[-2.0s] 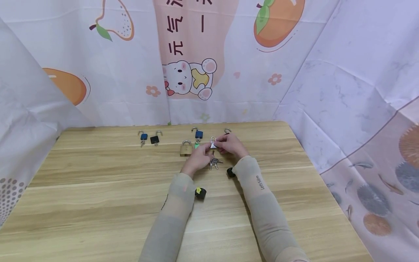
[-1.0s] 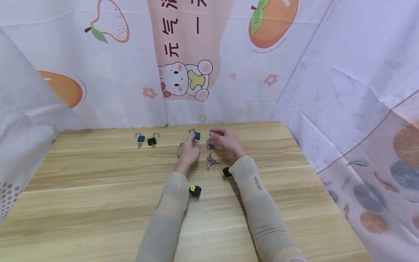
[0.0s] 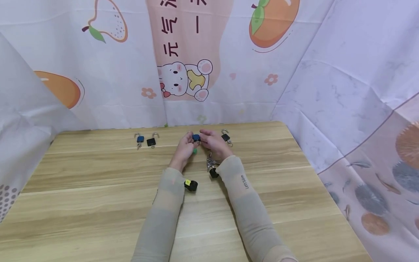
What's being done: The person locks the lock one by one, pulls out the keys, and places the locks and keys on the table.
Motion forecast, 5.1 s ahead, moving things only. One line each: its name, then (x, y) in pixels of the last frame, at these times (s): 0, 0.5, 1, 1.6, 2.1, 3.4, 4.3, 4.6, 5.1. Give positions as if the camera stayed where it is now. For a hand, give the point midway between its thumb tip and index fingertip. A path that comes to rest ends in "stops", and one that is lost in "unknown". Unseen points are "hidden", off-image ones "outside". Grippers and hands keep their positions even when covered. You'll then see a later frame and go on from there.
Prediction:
key with green tag: (195, 149) (194, 149) (193, 146) (193, 141) (187, 149) (199, 151) (195, 151) (195, 150) (192, 148)
right hand: (203, 133) (205, 133) (206, 128) (200, 128) stops

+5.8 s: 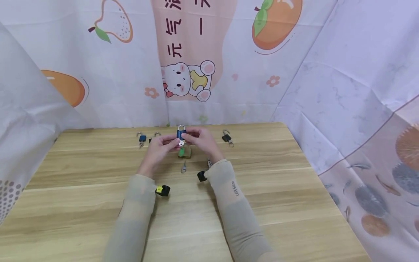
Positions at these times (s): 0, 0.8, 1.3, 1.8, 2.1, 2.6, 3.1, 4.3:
blue padlock: (181, 134) (175, 133) (175, 132) (178, 128) (178, 129) (175, 134) (174, 136) (171, 140)
key with green tag: (181, 149) (178, 148) (178, 149) (176, 159) (176, 160) (172, 165) stops
left hand: (183, 137) (179, 140) (179, 141) (180, 150) (180, 153) (174, 158) (172, 161) (170, 141)
right hand: (185, 133) (179, 130) (179, 131) (182, 127) (182, 128) (179, 132) (178, 134) (176, 138)

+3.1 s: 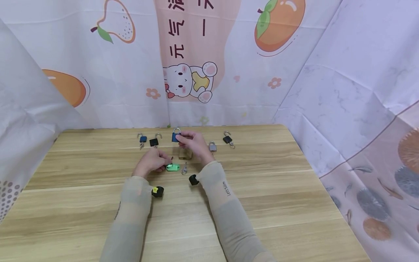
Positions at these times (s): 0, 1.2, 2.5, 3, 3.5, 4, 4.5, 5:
blue padlock: (175, 137) (172, 141) (170, 147) stops
left hand: (173, 163) (171, 142) (168, 150) (163, 144) (153, 140) stops
right hand: (179, 135) (177, 139) (174, 144) (177, 138) (169, 137) (157, 139) stops

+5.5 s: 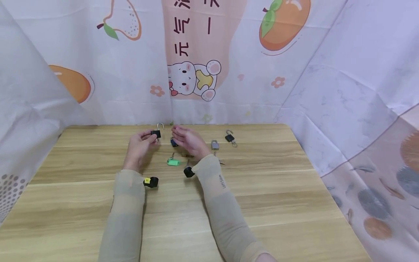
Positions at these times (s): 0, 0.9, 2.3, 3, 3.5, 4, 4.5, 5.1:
black padlock: (156, 134) (180, 140) (188, 139) (188, 140) (188, 139) (186, 139) (186, 139) (181, 134)
small silver key: (157, 140) (179, 145) (187, 146) (187, 147) (187, 146) (185, 146) (186, 145) (182, 141)
left hand: (157, 133) (181, 139) (190, 140) (189, 140) (189, 139) (187, 139) (186, 138) (181, 135)
right hand: (177, 127) (183, 127) (190, 125) (190, 128) (190, 127) (187, 130) stops

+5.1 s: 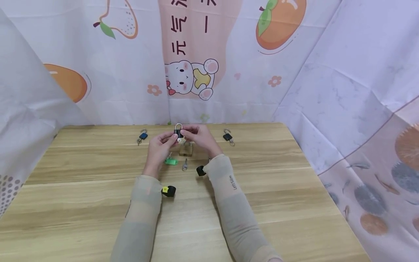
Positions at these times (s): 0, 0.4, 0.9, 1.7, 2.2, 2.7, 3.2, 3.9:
black padlock: (179, 133) (178, 133) (180, 130) (179, 130) (183, 125) (185, 124) (182, 127) (179, 130)
small silver key: (180, 140) (180, 140) (180, 137) (180, 138) (182, 139) (183, 142) (159, 154) (158, 159)
left hand: (179, 134) (179, 134) (183, 137) (183, 138) (185, 141) (185, 141) (162, 155) (156, 163)
right hand: (183, 130) (181, 131) (184, 127) (183, 128) (186, 124) (190, 123) (186, 126) (183, 128)

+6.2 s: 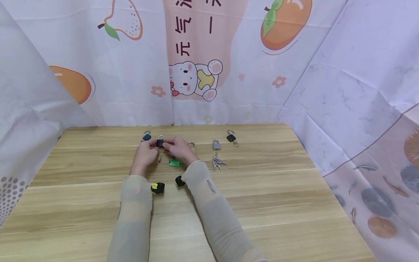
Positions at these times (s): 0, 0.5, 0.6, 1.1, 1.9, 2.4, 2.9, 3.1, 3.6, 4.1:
small blue padlock with key: (147, 137) (147, 137) (147, 137) (147, 137) (147, 137) (147, 138) (147, 139) (147, 140) (150, 138) (161, 136)
left hand: (159, 144) (157, 146) (157, 146) (157, 145) (145, 137) (144, 137) (144, 138) (144, 139) (147, 138) (161, 138)
right hand: (164, 143) (167, 142) (167, 142) (167, 141) (158, 137) (159, 133) (155, 134) (155, 134) (157, 135) (168, 134)

